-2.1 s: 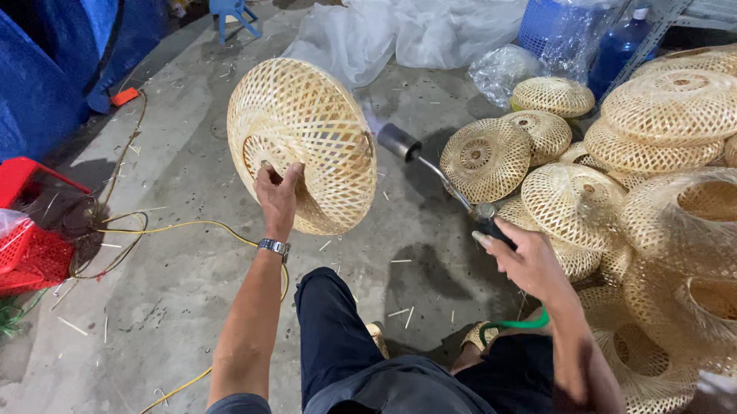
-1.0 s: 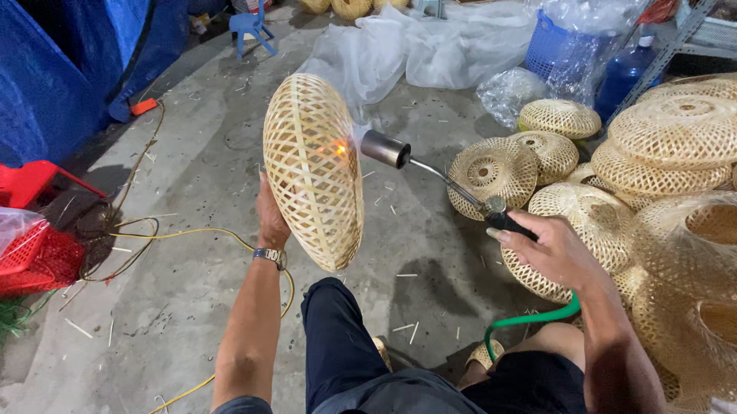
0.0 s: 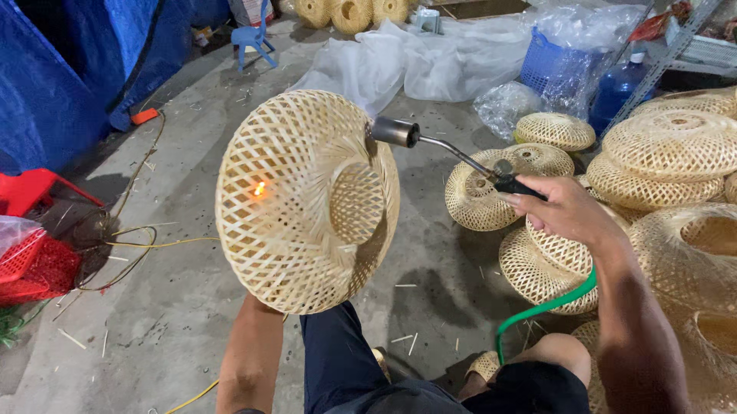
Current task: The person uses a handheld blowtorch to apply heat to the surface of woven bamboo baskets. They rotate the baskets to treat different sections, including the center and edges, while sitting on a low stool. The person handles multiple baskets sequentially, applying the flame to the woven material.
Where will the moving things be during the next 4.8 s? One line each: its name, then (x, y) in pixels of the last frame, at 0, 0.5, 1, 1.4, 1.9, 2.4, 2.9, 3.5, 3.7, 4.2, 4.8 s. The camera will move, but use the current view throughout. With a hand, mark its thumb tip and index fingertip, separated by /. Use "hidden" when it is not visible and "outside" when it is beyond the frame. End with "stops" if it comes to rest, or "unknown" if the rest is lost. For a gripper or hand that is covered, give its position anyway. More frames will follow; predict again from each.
woven bamboo basket: (306, 201) (284, 198) (259, 183) (259, 173) (267, 165) (284, 175) (266, 195) (273, 212) (275, 215) (260, 205) (252, 179)
blowtorch with green hose: (458, 154) (473, 164) (457, 225) (438, 216) (414, 215) (425, 199) (448, 190) (477, 152) (480, 153) (489, 158) (478, 189)
left hand: (271, 181)/(285, 165) (274, 175)/(290, 157) (259, 200)/(275, 184) (247, 212)/(260, 195) (248, 202)/(233, 184) (243, 195)/(255, 176) (239, 199)/(256, 179) (245, 197)/(265, 175) (247, 197)/(268, 175) (249, 203)/(272, 180) (255, 202)/(280, 176)
right hand: (511, 199)/(504, 199) (530, 211)/(525, 208) (514, 262)/(504, 255) (494, 256)/(482, 242) (476, 252)/(466, 248) (479, 243)/(469, 240) (499, 230)/(489, 222) (526, 193)/(521, 202) (533, 192)/(523, 196) (552, 203)/(546, 215) (538, 231)/(528, 236)

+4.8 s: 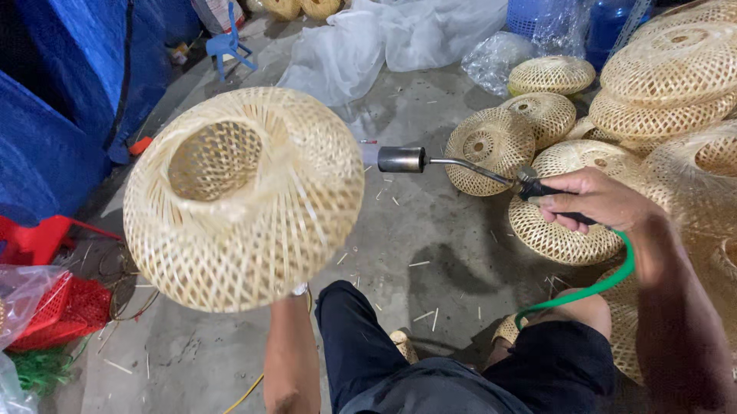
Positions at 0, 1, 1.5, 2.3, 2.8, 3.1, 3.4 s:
woven bamboo basket: (244, 198) (256, 153) (265, 161) (268, 171) (282, 187) (283, 196) (265, 199)
blowtorch with green hose: (474, 169) (440, 191) (436, 175) (441, 143) (382, 138) (381, 166) (398, 183)
left hand: (252, 221)/(273, 189) (238, 195)/(249, 198) (288, 203)/(268, 207) (309, 232)/(293, 219) (310, 234)/(309, 226) (309, 235)/(306, 229) (306, 238)/(295, 224)
right hand: (544, 204)/(535, 210) (501, 222)/(492, 223) (495, 212)/(490, 217) (503, 184)/(491, 182) (436, 171)/(429, 160) (427, 195)/(427, 183) (450, 209)/(449, 197)

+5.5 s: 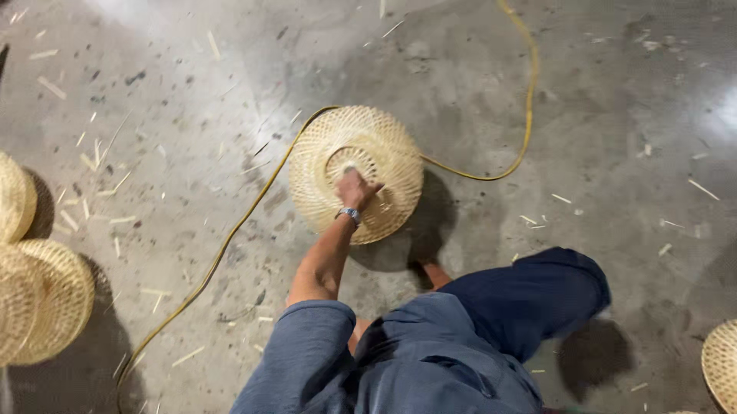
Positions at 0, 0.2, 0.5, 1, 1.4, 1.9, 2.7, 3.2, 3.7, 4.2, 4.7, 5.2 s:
woven bamboo basket: (356, 174) (310, 200) (249, 227) (281, 213) hidden hidden hidden hidden hidden hidden hidden hidden
woven bamboo basket: outside outside outside outside outside outside outside outside outside (701, 346) stops
left hand: (383, 185)/(359, 180) (336, 207)/(316, 202) (266, 230)/(239, 224) (376, 229)/(357, 200) (483, 205)/(481, 170) (685, 339)/(708, 329) outside outside outside (682, 391)/(729, 384) outside outside

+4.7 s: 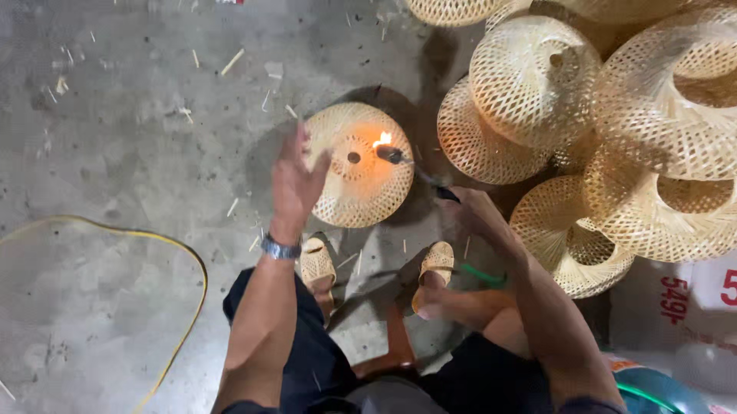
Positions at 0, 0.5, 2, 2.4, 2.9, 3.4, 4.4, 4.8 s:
blowtorch with green hose: (419, 173) (426, 170) (373, 100) (339, 130) (368, 150) (389, 152) (411, 201) (437, 186)
left hand: (329, 154)/(301, 122) (295, 119)/(288, 128) (272, 114)/(262, 107) (271, 114)/(261, 108) (266, 110)/(254, 109) (265, 113)/(255, 107) (273, 112)/(265, 106) (302, 121)/(293, 117)
right hand: (441, 202)/(446, 197) (437, 197)/(450, 196) (386, 117)/(401, 116) (352, 145)/(369, 140) (390, 165)/(406, 161) (403, 177)/(417, 174) (432, 230)/(441, 225) (452, 208)/(466, 215)

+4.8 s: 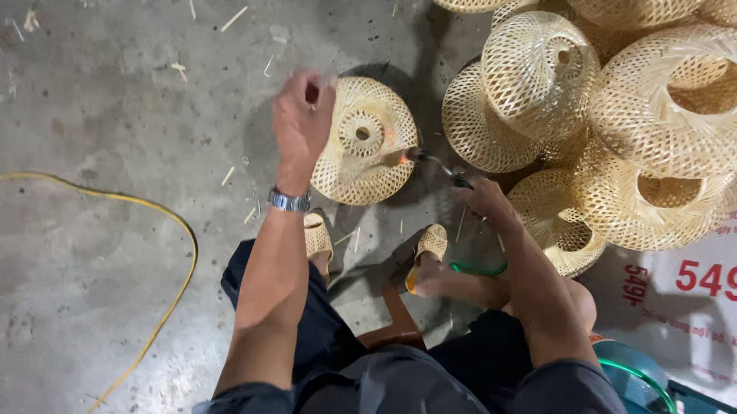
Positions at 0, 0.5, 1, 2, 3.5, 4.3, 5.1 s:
blowtorch with green hose: (441, 167) (491, 122) (457, 142) (462, 139) (463, 173) (498, 146) (584, 129)
woven bamboo basket: (360, 140) (354, 138) (351, 130) (269, 47) outside outside (277, 137)
left hand: (329, 84)/(319, 79) (368, 171)/(362, 140) (370, 171)/(360, 123) (266, 50)/(218, 66) (108, 67)/(180, 22) (143, 92)/(220, 55) (85, 179)/(240, 77)
right hand: (455, 189)/(467, 196) (508, 158)/(510, 169) (475, 166)/(478, 167) (497, 211)/(496, 179) (497, 246)/(499, 214) (510, 228)/(503, 203) (635, 200)/(609, 202)

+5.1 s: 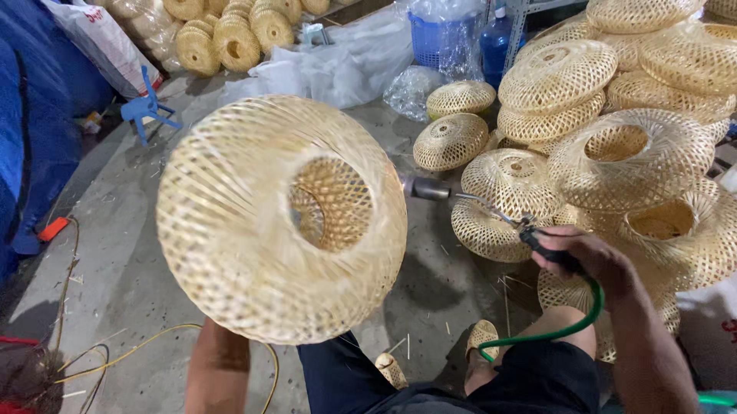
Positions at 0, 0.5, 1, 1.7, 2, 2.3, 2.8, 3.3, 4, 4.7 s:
blowtorch with green hose: (484, 204) (486, 192) (446, 190) (423, 219) (415, 233) (405, 242) (413, 241) (421, 249) (439, 237) (466, 230)
woven bamboo basket: (282, 219) (335, 241) (294, 183) (277, 185) (279, 188) (282, 192) (284, 188) (284, 188) (283, 184) (263, 194)
left hand: (211, 222)/(266, 194) (314, 244)/(303, 188) (342, 229)/(294, 167) (315, 192)/(249, 186) (295, 190)/(246, 199) (272, 197)/(269, 200) (253, 202)/(269, 207) (248, 213)/(274, 207) (226, 218)/(271, 209) (210, 209)/(249, 184)
right hand: (546, 238)/(538, 248) (537, 224)/(542, 244) (501, 223)/(491, 228) (476, 256)/(464, 239) (465, 271)/(454, 251) (453, 281)/(447, 261) (452, 284)/(445, 266) (459, 290)/(453, 276) (474, 289)/(467, 278) (506, 271)/(494, 272)

